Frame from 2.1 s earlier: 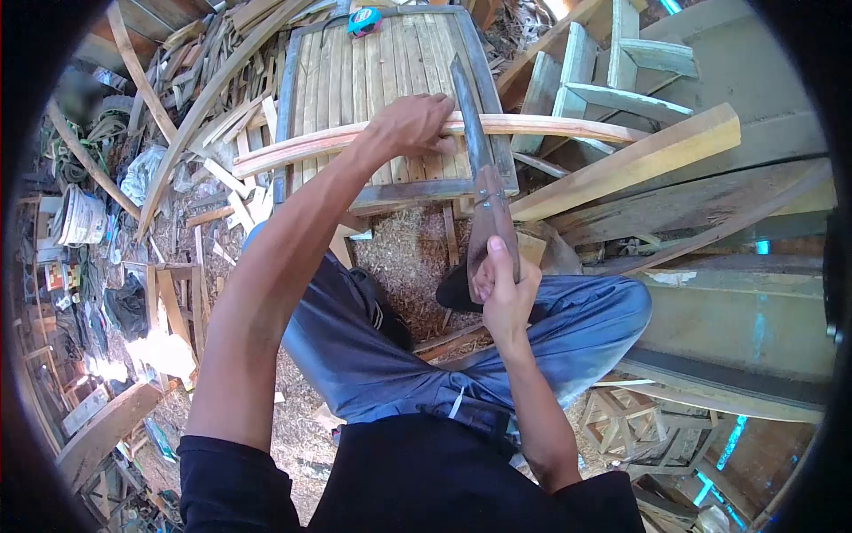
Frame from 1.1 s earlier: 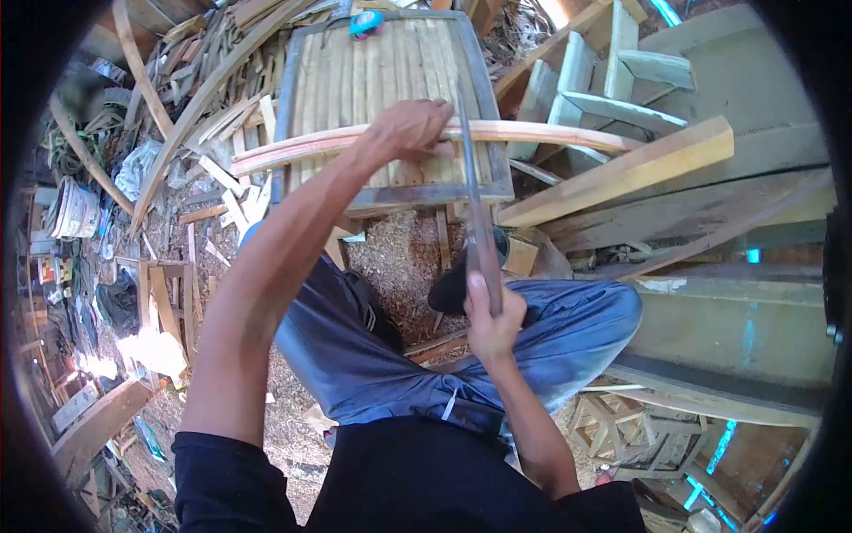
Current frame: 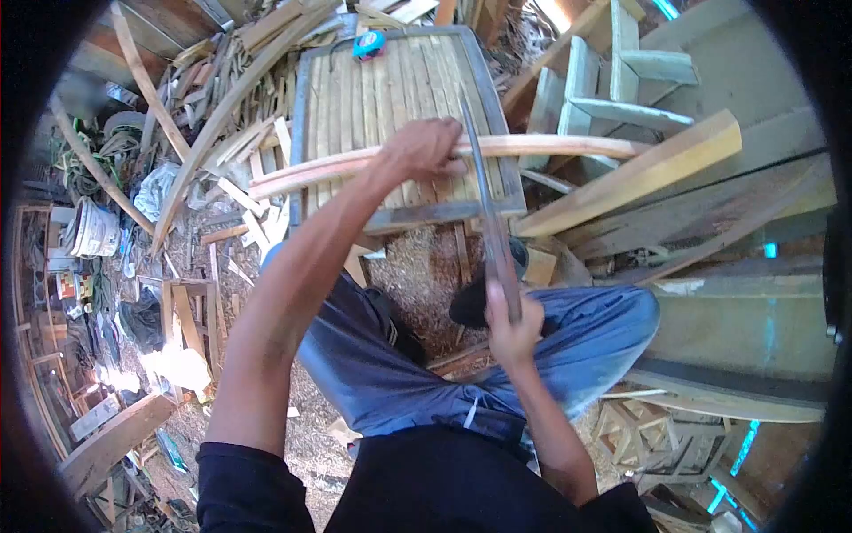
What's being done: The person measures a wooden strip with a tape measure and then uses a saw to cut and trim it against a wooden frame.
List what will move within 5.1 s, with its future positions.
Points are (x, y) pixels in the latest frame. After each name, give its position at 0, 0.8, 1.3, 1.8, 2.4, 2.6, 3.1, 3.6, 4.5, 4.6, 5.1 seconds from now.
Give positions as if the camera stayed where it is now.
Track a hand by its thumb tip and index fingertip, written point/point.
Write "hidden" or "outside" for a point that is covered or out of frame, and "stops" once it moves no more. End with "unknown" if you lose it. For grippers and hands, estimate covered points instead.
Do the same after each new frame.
hand saw with wooden handle: (487, 207) (486, 194) (486, 201) (488, 234) (498, 182) (546, 138) (564, 41) (562, 45) (533, 63) (524, 63) (542, 56)
long pale wooden strip: (450, 149) (445, 147) (446, 147) (437, 151) (463, 153) (470, 155) (500, 142) (500, 143) (471, 143) stops
short pale wooden strip: (353, 157) (356, 158) (356, 154) (358, 159) (360, 169) (358, 169) (341, 162) (335, 154) (349, 145) (350, 136) (372, 113)
left hand: (461, 167)/(445, 140) (462, 166)/(445, 136) (464, 166)/(448, 135) (463, 166)/(445, 135) (465, 176)/(451, 143) (468, 179)/(455, 143) (469, 154)/(453, 131) (448, 130)/(435, 115) (385, 146)/(383, 128) (385, 135)/(387, 117) (455, 162)/(454, 137)
right hand: (493, 283)/(488, 308) (488, 270)/(490, 301) (489, 278)/(491, 306) (482, 303)/(481, 324) (512, 247)/(506, 283) (566, 212)/(552, 246) (591, 102)/(582, 99) (585, 93)/(580, 121) (544, 90)/(549, 108) (539, 93)/(544, 110) (566, 94)/(570, 115)

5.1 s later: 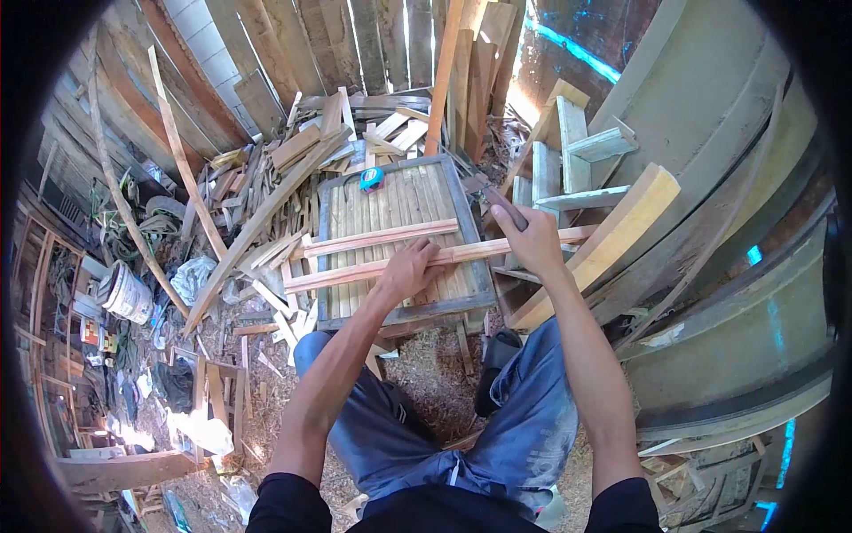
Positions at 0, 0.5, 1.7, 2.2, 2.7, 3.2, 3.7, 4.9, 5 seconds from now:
hand saw with wooden handle: (479, 184) (531, 179) (518, 205) (476, 266) (382, 291) (402, 250) (440, 123) (485, 192) (500, 204)
long pale wooden strip: (442, 256) (444, 261) (445, 271) (425, 276) (359, 298) (363, 258) (313, 113) (403, 273) (412, 278)
left hand: (439, 272)/(436, 252) (436, 273)/(443, 251) (458, 280)/(453, 259) (444, 284)/(436, 264) (371, 304)/(360, 290) (372, 271)/(359, 255) (345, 124)/(350, 117) (410, 279)/(407, 259) (426, 284)/(424, 264)
right hand: (496, 209)/(509, 222) (547, 212)/(553, 225) (536, 241)/(546, 254) (489, 308)/(494, 319) (414, 329)/(427, 326) (432, 306)/(451, 312) (388, 230)/(424, 215) (474, 250)/(492, 239) (489, 249)/(504, 247)

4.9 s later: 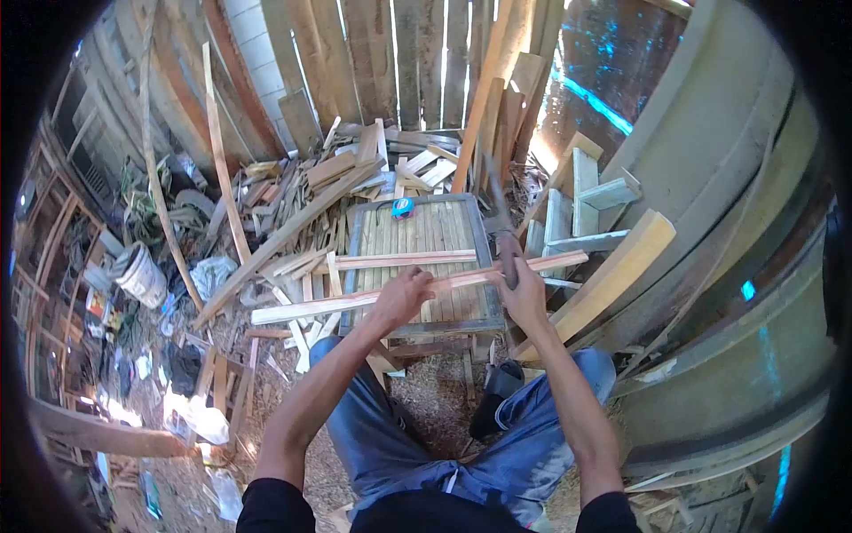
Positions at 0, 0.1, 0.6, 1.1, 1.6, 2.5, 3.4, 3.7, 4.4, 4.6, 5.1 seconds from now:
hand saw with wooden handle: (503, 227) (515, 237) (505, 289) (512, 299) (511, 307) (508, 298) (507, 313) (507, 319) (505, 304) (511, 340) (515, 350)
long pale wooden strip: (429, 285) (436, 293) (461, 296) (462, 292) (472, 290) (470, 291) (470, 291) (469, 293) (465, 290) (460, 292) (456, 294)
left hand: (431, 297)/(430, 279) (444, 303)/(444, 285) (481, 300)/(483, 285) (488, 293)/(485, 277) (497, 287)/(485, 284) (493, 290)/(483, 286) (489, 288)/(483, 283) (495, 292)/(488, 287) (493, 286)/(481, 282) stops
right hand: (490, 275)/(506, 267) (502, 273)/(515, 274) (529, 327)/(523, 344) (529, 341)/(521, 358) (525, 354)/(517, 369) (518, 341)/(514, 347) (516, 362)/(510, 372) (519, 368)/(515, 385) (520, 344)/(516, 370) (523, 392)/(519, 410) (529, 401)/(523, 426)

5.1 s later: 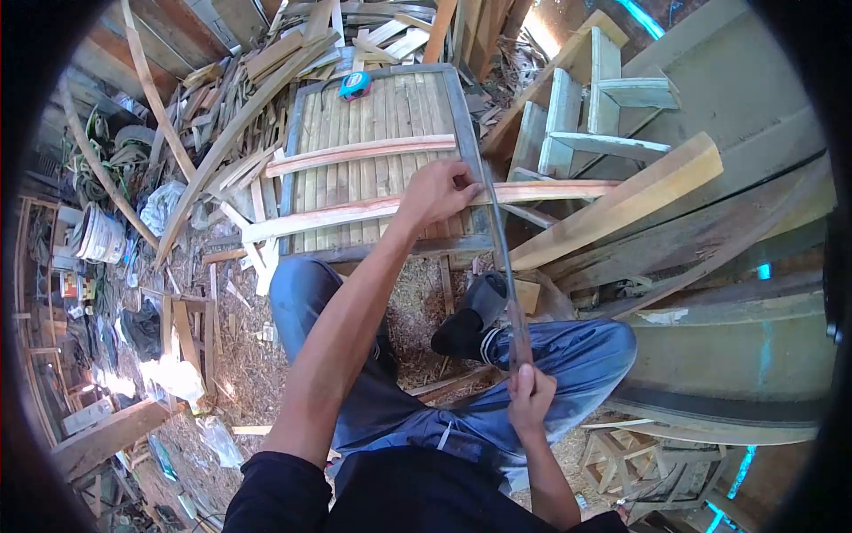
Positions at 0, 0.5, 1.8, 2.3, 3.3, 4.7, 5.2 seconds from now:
hand saw with wooden handle: (510, 286) (509, 270) (514, 276) (511, 277) (502, 234) (505, 262) (501, 238)
long pale wooden strip: (429, 201) (433, 200) (451, 195) (442, 201) (432, 204) stops
right hand: (526, 361)/(515, 388) (525, 346)/(513, 368) (524, 352)/(517, 347) (519, 344)/(511, 357) (520, 297)/(508, 327) (519, 334)/(509, 355) (517, 307)/(506, 320)

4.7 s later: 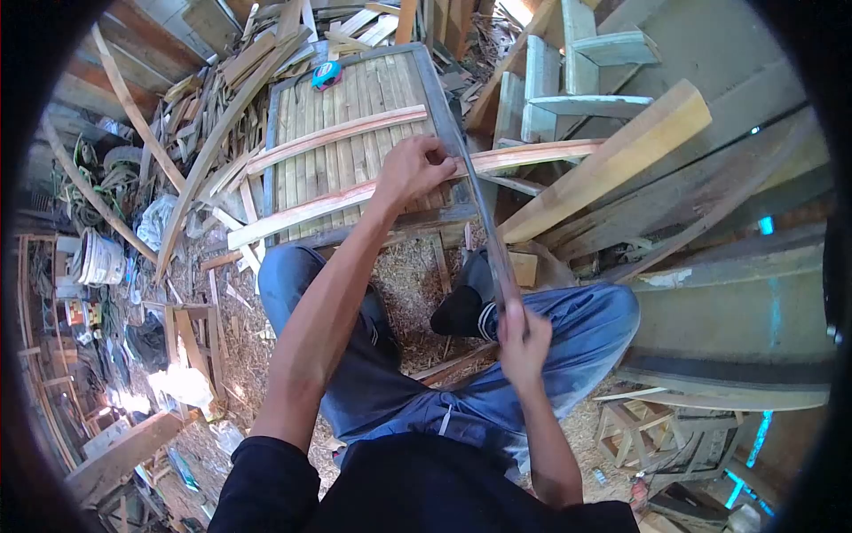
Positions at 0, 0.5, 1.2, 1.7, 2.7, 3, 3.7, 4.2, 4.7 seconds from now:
hand saw with wooden handle: (489, 229) (482, 205) (472, 182) (478, 193) (475, 192) (475, 187) (460, 212) (495, 191) (488, 203)
long pale wooden strip: (413, 180) (411, 179) (411, 183) (404, 185) (411, 179) (419, 174) (392, 183) (394, 179) (399, 179)
left hand: (450, 163)/(436, 159) (449, 164)/(437, 162) (449, 164)/(437, 164) (448, 165)/(436, 164) (448, 162)/(436, 159) (449, 172)/(440, 154) (435, 186)/(432, 156) (445, 176)/(446, 155) (447, 171)/(446, 159)
right hand: (509, 302)/(503, 327) (505, 274)/(496, 290) (493, 234)/(486, 253) (505, 266)/(498, 302) (508, 246)/(497, 282) (502, 247)/(492, 268) (468, 284)/(468, 299) (527, 277)/(512, 307) (513, 272)/(500, 304)

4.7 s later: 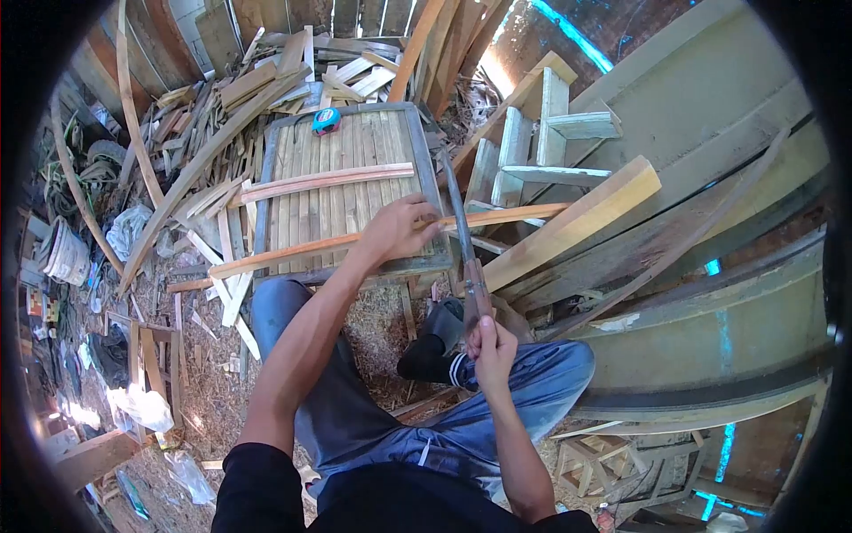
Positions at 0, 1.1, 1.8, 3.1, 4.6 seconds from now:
hand saw with wooden handle: (469, 260) (468, 253) (460, 268) (463, 249) (465, 300)
right hand: (488, 318)/(475, 345) (478, 318)/(475, 329) (465, 332)/(465, 352) (478, 298)/(466, 321) (477, 349)/(475, 368)

